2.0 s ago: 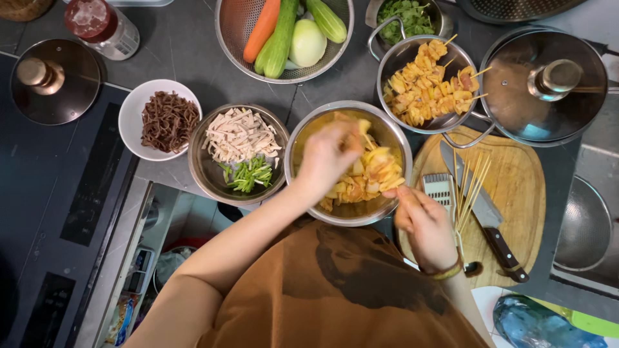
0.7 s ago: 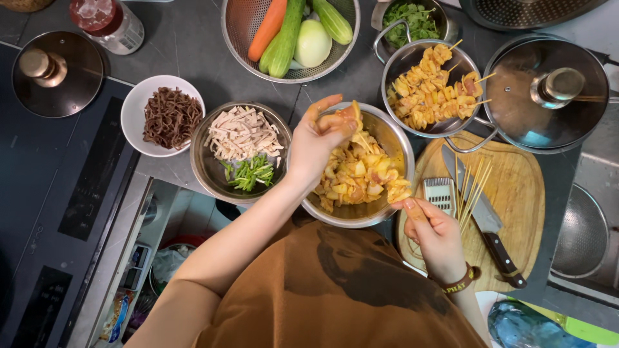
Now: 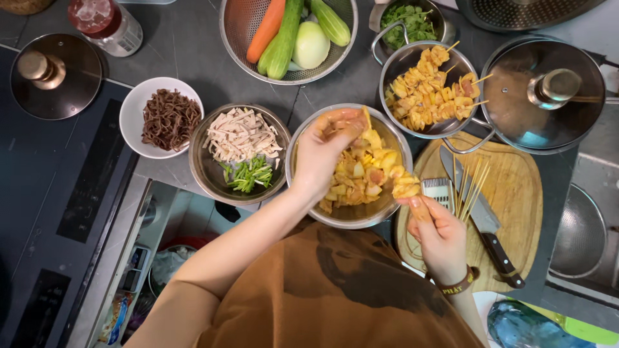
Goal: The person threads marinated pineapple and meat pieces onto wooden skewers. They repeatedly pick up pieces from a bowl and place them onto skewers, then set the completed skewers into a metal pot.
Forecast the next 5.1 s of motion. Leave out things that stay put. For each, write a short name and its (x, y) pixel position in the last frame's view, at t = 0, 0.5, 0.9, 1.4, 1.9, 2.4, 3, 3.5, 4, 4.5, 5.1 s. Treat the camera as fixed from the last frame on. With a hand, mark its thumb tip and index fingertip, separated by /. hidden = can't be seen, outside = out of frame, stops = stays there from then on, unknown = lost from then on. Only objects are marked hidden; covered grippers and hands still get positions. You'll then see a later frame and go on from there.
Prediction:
wooden skewer loaded with meat and pineapple: (395, 172) (399, 174) (397, 178) (387, 158) (374, 133) (369, 135) (375, 139) (398, 153) (393, 177) (405, 173) (414, 173)
marinated meat piece: (360, 120) (371, 132) (368, 137) (377, 130) (367, 107) (359, 106) (362, 112) (387, 134) hidden hidden hidden
left hand: (362, 126)/(357, 110) (363, 137)/(366, 124) (362, 146)/(365, 136) (373, 143)/(374, 125) (383, 142)/(376, 129) (373, 113)/(369, 106) (361, 95)/(368, 97) (344, 168)/(340, 162) (327, 167)/(330, 150) (322, 160)/(326, 161) (351, 154)/(358, 146)
right hand: (413, 201)/(399, 201) (423, 208)/(405, 212) (421, 211)/(404, 215) (406, 190)/(384, 186) (388, 175)/(374, 169) (382, 174)/(368, 173) (392, 174)/(380, 171) (417, 186)/(402, 188) (414, 206)/(404, 205) (424, 204)/(411, 206) (432, 206)/(418, 207)

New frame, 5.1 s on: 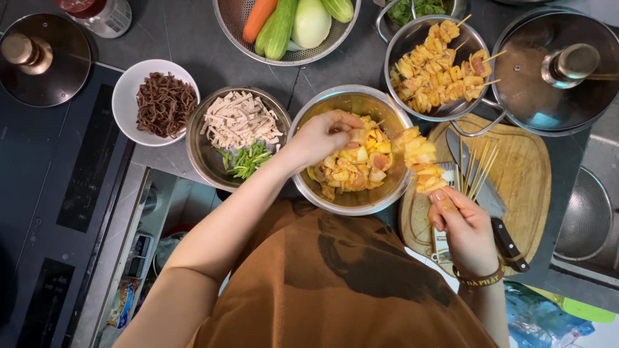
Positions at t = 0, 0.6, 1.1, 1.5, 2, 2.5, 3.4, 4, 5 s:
wooden skewer loaded with meat and pineapple: (419, 158) (414, 164) (400, 170) (398, 169) (394, 167) (394, 166) (396, 167) (396, 167) (388, 165)
left hand: (353, 139)/(360, 130) (362, 160)/(364, 149) (362, 133)/(369, 121) (351, 124)/(353, 120) (336, 124)/(338, 122) (333, 126)/(336, 124) (331, 129)/(333, 124) (347, 134)/(351, 125) (354, 130)/(358, 117)
right hand: (437, 192)/(422, 193) (436, 199)/(423, 196) (428, 210)/(416, 208) (425, 209)/(412, 205) (422, 202)/(411, 201) (420, 199)/(408, 198) (420, 199)/(407, 198) (421, 204)/(409, 201) (413, 204)/(400, 204)

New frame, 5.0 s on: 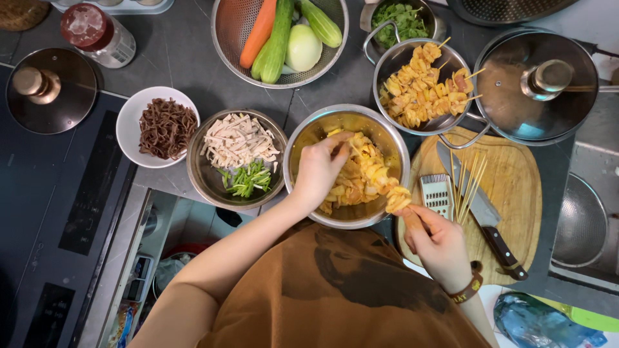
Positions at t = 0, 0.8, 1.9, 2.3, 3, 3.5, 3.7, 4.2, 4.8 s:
wooden skewer loaded with meat and pineapple: (380, 178) (408, 172) (392, 184) (388, 179) (386, 163) (374, 167) (377, 167) (383, 162) (387, 166)
marinated meat piece: hidden hidden (355, 143) (355, 136) (362, 114) (355, 122) (357, 120) (368, 118) (369, 129)
left hand: (346, 146)/(349, 134) (354, 181)/(356, 164) (353, 154)/(355, 139) (354, 143)/(351, 134) (371, 148)/(372, 140) (343, 108)/(360, 109) (338, 106)/(361, 105) (349, 113)/(361, 109) (359, 131)/(360, 110)
right hand: (406, 214)/(393, 215) (432, 203)/(418, 203) (421, 219)/(408, 221) (417, 220)/(402, 217) (405, 199)/(389, 200) (392, 202)/(378, 200) (395, 204)/(382, 202) (402, 202)/(386, 200) (408, 202)/(392, 194)

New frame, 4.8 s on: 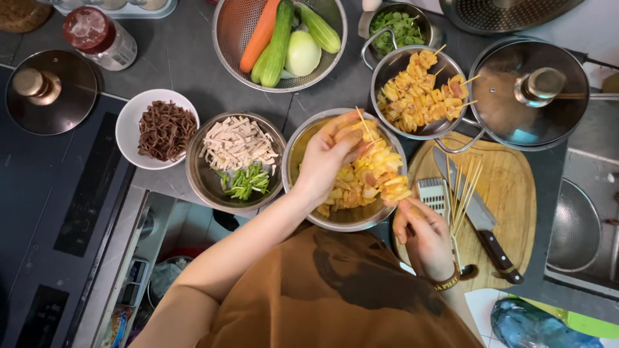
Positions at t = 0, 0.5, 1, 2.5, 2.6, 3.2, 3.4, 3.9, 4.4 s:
wooden skewer loaded with meat and pineapple: (385, 168) (383, 172) (384, 172) (401, 164) (406, 168) (382, 182) (377, 179) (377, 177) (390, 162)
marinated meat piece: (368, 131) (349, 114) (357, 123) (388, 136) (392, 140) hidden hidden hidden hidden
small pale pineapple piece: hidden hidden hidden hidden hidden (346, 142) (349, 141) (355, 140) (380, 130)
left hand: (358, 134)/(358, 113) (344, 116)/(338, 103) (349, 125)/(349, 112) (347, 139)/(347, 130) (344, 153)/(346, 145) (348, 150)/(350, 140) (349, 148)/(352, 140) (348, 144)/(355, 137) (359, 133)/(360, 116)
right hand: (405, 204)/(390, 196) (402, 207)/(386, 205) (401, 211)/(386, 213) (419, 205)/(403, 202) (423, 205)/(406, 203) (406, 214)/(392, 216) (401, 211)/(388, 214) (400, 211)/(387, 215) (405, 199)/(389, 198)

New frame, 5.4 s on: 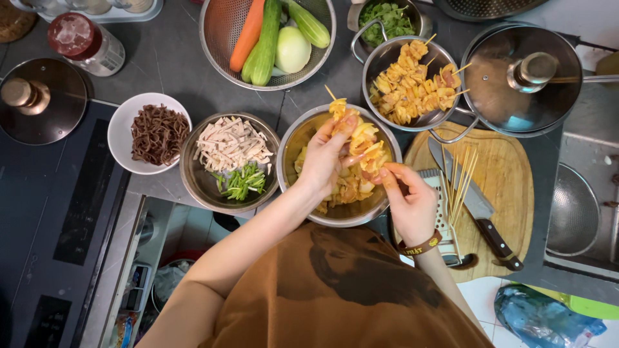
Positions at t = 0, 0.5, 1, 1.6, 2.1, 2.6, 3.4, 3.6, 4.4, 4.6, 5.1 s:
wooden skewer loaded with meat and pineapple: (361, 140) (358, 132) (428, 105) (422, 100) stops
thin wooden skewer: hidden hidden hidden hidden hidden hidden (475, 174) (483, 171) (475, 158) (442, 168) (368, 172)
marinated meat strip: hidden hidden hidden hidden hidden hidden hidden hidden (349, 152) (349, 155) (338, 133)
left hand: (352, 120)/(354, 121) (379, 151)/(354, 108) (358, 136)/(345, 113) (344, 144)/(343, 133) (349, 149)/(348, 139) (319, 150)/(323, 141) (342, 158)/(345, 138) (355, 179)/(371, 163) (355, 158)/(350, 143) (346, 141)/(351, 139) (343, 134)/(345, 129)
right hand: (381, 171)/(383, 164) (387, 167)/(388, 160) (478, 99)/(469, 105) (503, 66)/(523, 92) (463, 194)/(470, 190) (467, 181)/(473, 184) (469, 192)/(476, 194) (481, 192)/(486, 187) (477, 178)/(481, 172) (435, 191)/(435, 174) (386, 193)/(382, 183)

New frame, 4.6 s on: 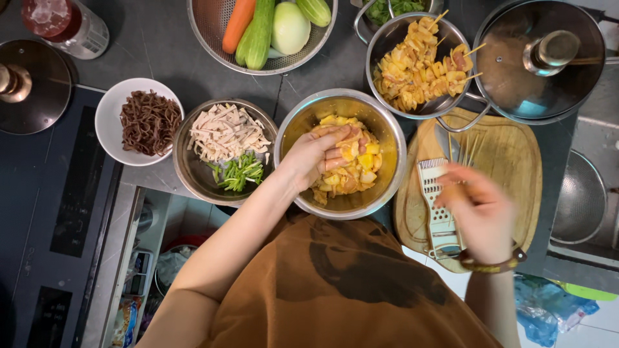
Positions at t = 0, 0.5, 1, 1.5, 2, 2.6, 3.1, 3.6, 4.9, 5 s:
thin wooden skewer: (451, 162) (371, 166) (374, 161) (384, 157) (380, 157) (388, 163) (395, 161) (387, 152) (400, 162) (398, 172)
marinated meat strip: (350, 147) (338, 123) (367, 143) (376, 150) (352, 132) (364, 146) (365, 138) (385, 148) (417, 185) (413, 194)
left hand: (347, 132)/(352, 129) (345, 125)/(347, 118) (360, 146)/(374, 140) (383, 151)/(393, 139) (346, 122)/(343, 111) (366, 146)/(371, 135) (351, 137)/(349, 120) (379, 156)/(387, 149) (354, 157)/(356, 153) (356, 153)/(357, 150)
right hand: (442, 187)/(443, 169) (390, 189)/(386, 178) (386, 181)/(383, 168) (391, 168)/(393, 157) (395, 175)/(395, 168) (408, 186)/(405, 176) (419, 183)/(417, 176) (406, 171)/(407, 164) (430, 197)/(425, 197) (424, 205)/(419, 208)

